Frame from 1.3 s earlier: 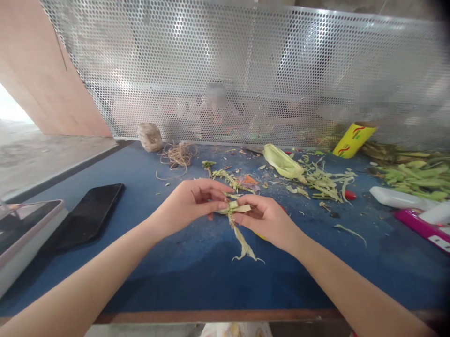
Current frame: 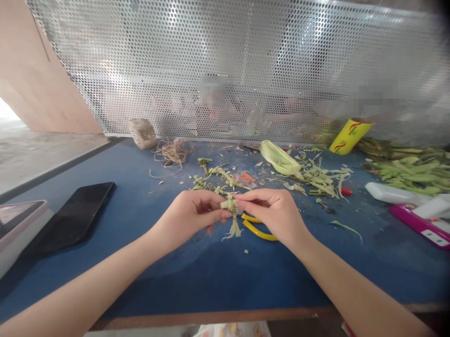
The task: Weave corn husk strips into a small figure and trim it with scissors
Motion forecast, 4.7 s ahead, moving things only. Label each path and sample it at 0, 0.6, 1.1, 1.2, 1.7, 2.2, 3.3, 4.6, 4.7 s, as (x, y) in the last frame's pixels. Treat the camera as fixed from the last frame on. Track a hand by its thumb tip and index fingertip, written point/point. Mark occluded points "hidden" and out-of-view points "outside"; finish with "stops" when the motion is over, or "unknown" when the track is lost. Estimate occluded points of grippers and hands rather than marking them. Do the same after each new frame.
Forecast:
small woven corn husk figure: (232, 213) (233, 213) (237, 214) (236, 213) (235, 206) (238, 207) (231, 198) (236, 205) (235, 205)
left hand: (232, 213)/(229, 215) (231, 206)/(228, 217) (230, 204)/(229, 217) (231, 203)/(230, 214) (231, 205)/(230, 207) (223, 199)/(227, 213) (223, 196)/(229, 195) (230, 209)/(231, 209) (228, 208)/(229, 204)
right hand: (236, 205)/(232, 200) (236, 204)/(231, 198) (230, 208)/(225, 196) (232, 207)/(227, 196) (233, 206)/(231, 192) (235, 213)/(232, 192) (234, 215)/(237, 204) (237, 208)/(240, 201) (239, 203)/(240, 200)

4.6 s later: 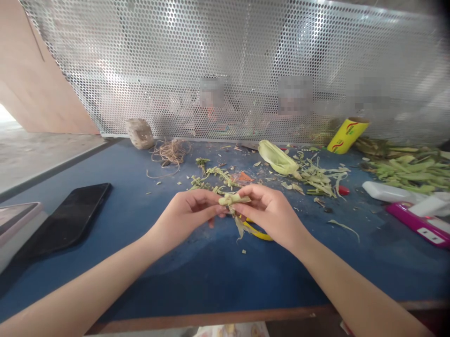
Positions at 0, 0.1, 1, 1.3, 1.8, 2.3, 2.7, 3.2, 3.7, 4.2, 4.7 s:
scissors with red and yellow handles: (247, 224) (247, 224) (247, 224) (247, 224) (247, 224) (246, 219) (245, 216) (258, 223) (256, 225) (260, 228) (262, 229)
small woven corn husk figure: (233, 206) (232, 205) (230, 199) (228, 203) (222, 202) (209, 198) (197, 191) (174, 176) (185, 181) (187, 183) (190, 186)
left hand: (226, 210)/(227, 210) (225, 209)/(226, 205) (221, 208)/(223, 209) (228, 207)/(226, 191) (223, 200)/(222, 199) (209, 192)/(209, 193) (202, 187)/(202, 184) (173, 173)/(175, 161) (184, 179)/(184, 168) (186, 182)/(187, 168) (189, 186)/(193, 170)
right hand: (233, 208)/(237, 202) (236, 204)/(237, 201) (229, 209)/(227, 210) (224, 216)/(219, 212) (231, 207)/(231, 207) (251, 221)/(251, 213) (264, 221)/(254, 213) (242, 233)/(256, 237) (245, 227)/(256, 240) (247, 225)/(260, 241) (251, 228)/(265, 247)

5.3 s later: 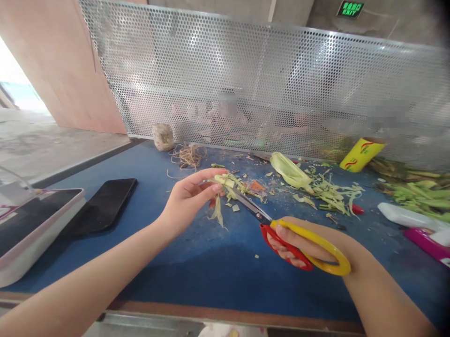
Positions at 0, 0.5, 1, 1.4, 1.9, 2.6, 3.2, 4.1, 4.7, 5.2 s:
scissors with red and yellow handles: (281, 233) (282, 233) (282, 232) (285, 234) (285, 233) (288, 236) (290, 233) (293, 235) (292, 229) (285, 227)
small woven corn husk figure: (222, 188) (224, 188) (223, 188) (222, 190) (222, 188) (224, 189) (228, 190) (229, 191) (227, 191) (231, 192)
left hand: (223, 187)/(227, 174) (224, 187)/(227, 174) (224, 187)/(226, 177) (224, 188)/(228, 177) (223, 186)/(226, 176) (225, 185)/(229, 175) (229, 189)/(233, 176) (230, 194)/(233, 183) (219, 191)/(230, 194) (222, 193)/(237, 192)
right hand: (270, 227)/(282, 250) (270, 228)/(282, 252) (275, 226)/(285, 253) (280, 223)/(293, 255) (275, 222)/(290, 252) (282, 218)/(290, 259) (284, 219)/(294, 260) (286, 218)/(295, 259) (282, 229)/(291, 252) (270, 234)/(280, 237)

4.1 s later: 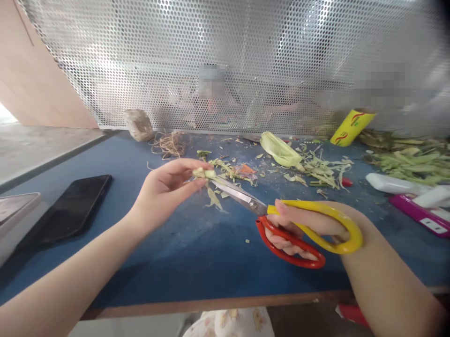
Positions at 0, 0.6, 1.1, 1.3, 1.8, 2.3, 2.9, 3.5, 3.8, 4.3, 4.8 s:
scissors with red and yellow handles: (280, 220) (277, 217) (270, 213) (268, 214) (268, 216) (265, 213) (270, 200) (275, 207) (272, 210) (264, 215) (265, 218)
small woven corn husk figure: (206, 179) (202, 180) (207, 180) (211, 179) (213, 181) (210, 179) (200, 177) (214, 192) (216, 197) (217, 200) (214, 200)
left hand: (207, 183)/(209, 170) (194, 181)/(205, 182) (197, 182)/(212, 180) (197, 184)/(212, 176) (192, 185)/(209, 179) (203, 183)/(205, 171) (207, 183)/(202, 165) (210, 189)/(216, 205) (214, 192)/(219, 208) stops
right hand: (272, 202)/(283, 245) (265, 217)/(279, 237) (255, 222)/(268, 222) (252, 223)/(266, 225) (253, 226)/(267, 227) (247, 225)/(268, 229) (258, 195)/(269, 215) (266, 210)/(276, 225) (262, 222)/(271, 229) (248, 226)/(258, 229) (247, 230)/(265, 234)

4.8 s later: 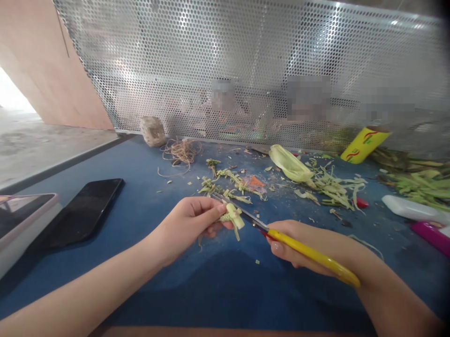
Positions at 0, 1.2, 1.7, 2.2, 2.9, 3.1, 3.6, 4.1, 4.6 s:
scissors with red and yellow handles: (281, 239) (274, 234) (266, 233) (263, 236) stops
small woven corn husk figure: (231, 216) (219, 194) (215, 193) (232, 208) (241, 214) (241, 222) (246, 208) (240, 211) (237, 209)
left hand: (232, 209)/(231, 225) (218, 189)/(215, 193) (215, 185)/(209, 192) (231, 200)/(228, 208) (234, 206)/(235, 203) (239, 213)/(237, 213) (238, 211)/(234, 213) (242, 216)/(245, 202) (235, 208)/(233, 199)
right hand: (263, 251)/(280, 256) (263, 238)/(279, 238) (270, 245)/(272, 232) (250, 216)/(244, 203) (250, 215)/(251, 216) (250, 218)/(252, 222) (242, 223)/(241, 211) (244, 224)/(243, 222) (247, 218)/(244, 217)

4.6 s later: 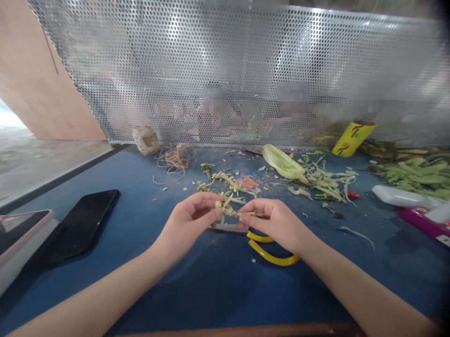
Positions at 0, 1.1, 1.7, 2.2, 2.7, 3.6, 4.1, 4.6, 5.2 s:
small woven corn husk figure: (229, 211) (223, 219) (221, 214) (225, 203) (226, 205) (240, 186) (232, 180) stops
left hand: (226, 210)/(225, 202) (228, 221)/(219, 193) (224, 213)/(214, 191) (215, 200)/(211, 190) (217, 204)/(217, 192) (200, 218)/(203, 199) (195, 218)/(207, 195) (220, 204)/(230, 198) (223, 202)/(235, 193)
right hand: (239, 218)/(236, 218) (237, 221)/(240, 228) (245, 211)/(247, 218) (250, 202)/(253, 210) (251, 201)/(254, 209) (261, 182)/(257, 185) (254, 195)/(249, 193) (232, 211)/(228, 212) (273, 187)/(269, 190)

